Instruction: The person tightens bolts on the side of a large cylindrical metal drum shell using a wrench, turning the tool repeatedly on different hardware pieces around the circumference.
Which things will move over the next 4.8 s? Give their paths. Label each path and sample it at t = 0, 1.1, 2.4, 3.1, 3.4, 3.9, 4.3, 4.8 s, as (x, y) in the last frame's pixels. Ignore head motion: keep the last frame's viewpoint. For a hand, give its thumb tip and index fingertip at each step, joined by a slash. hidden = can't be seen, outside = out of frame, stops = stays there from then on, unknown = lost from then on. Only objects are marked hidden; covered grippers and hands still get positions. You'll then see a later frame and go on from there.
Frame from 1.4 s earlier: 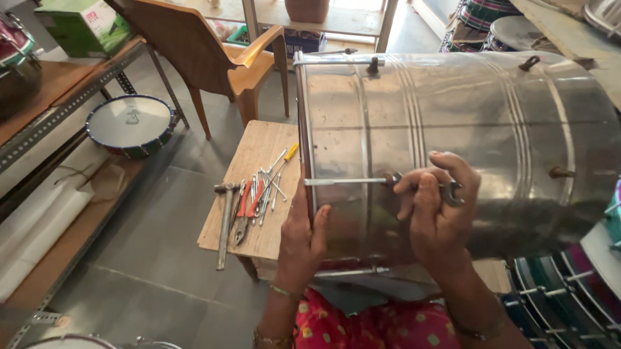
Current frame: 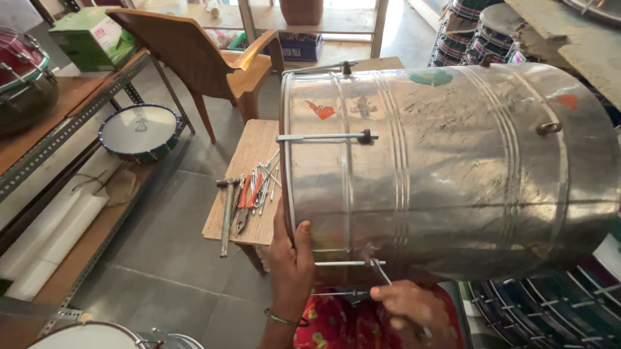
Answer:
large steel drum shell: (446, 174) (446, 171) (439, 155) (438, 154) (435, 149) (435, 150) (435, 150) (437, 162)
open-ended steel wrench: (396, 294) hidden (597, 218) (564, 216) (501, 205) (509, 209) (475, 195) (482, 205)
left hand: (303, 222)/(286, 194) (296, 223)/(281, 196) (307, 130)/(276, 98) (297, 99)/(275, 82) (293, 100)/(274, 85) (298, 102)/(281, 88) (304, 103)/(290, 91) (290, 157)/(273, 130)
right hand: (396, 320)/(395, 304) outside/(607, 217) (589, 210)/(587, 201) (579, 212)/(565, 207) (493, 201)/(492, 191) (506, 195)/(503, 191) (481, 185)/(481, 184) (493, 187)/(507, 176)

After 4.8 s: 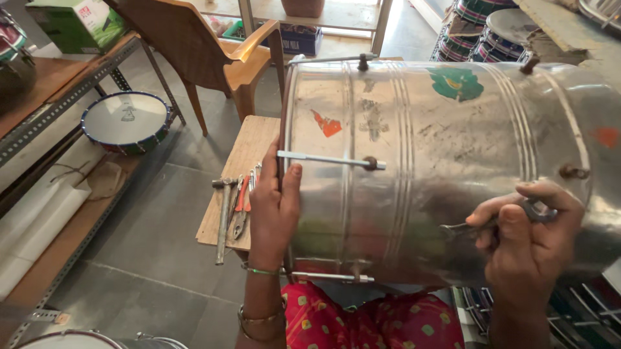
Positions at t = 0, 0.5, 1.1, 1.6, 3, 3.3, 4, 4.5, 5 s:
large steel drum shell: (451, 174) (451, 182) (445, 177) (447, 183) (446, 183) (449, 183) (448, 185) (456, 182) (445, 163)
open-ended steel wrench: (498, 221) (479, 219) (414, 194) (434, 198) (405, 192) (401, 193) (401, 199) (428, 278) outside
left hand: (294, 163)/(276, 134) (295, 180)/(274, 152) (299, 179)/(276, 147) (295, 185)/(274, 153) (296, 185)/(274, 153) (296, 190)/(276, 160) (296, 194)/(276, 161) (296, 182)/(279, 150) (293, 126)/(281, 100)
right hand: (510, 203)/(525, 193) (492, 224)/(526, 213) (421, 191)/(419, 205) (406, 195)/(416, 178) (388, 194)/(391, 180) (388, 197)/(393, 182) (388, 205)/(392, 187) (384, 214)/(388, 207) outside

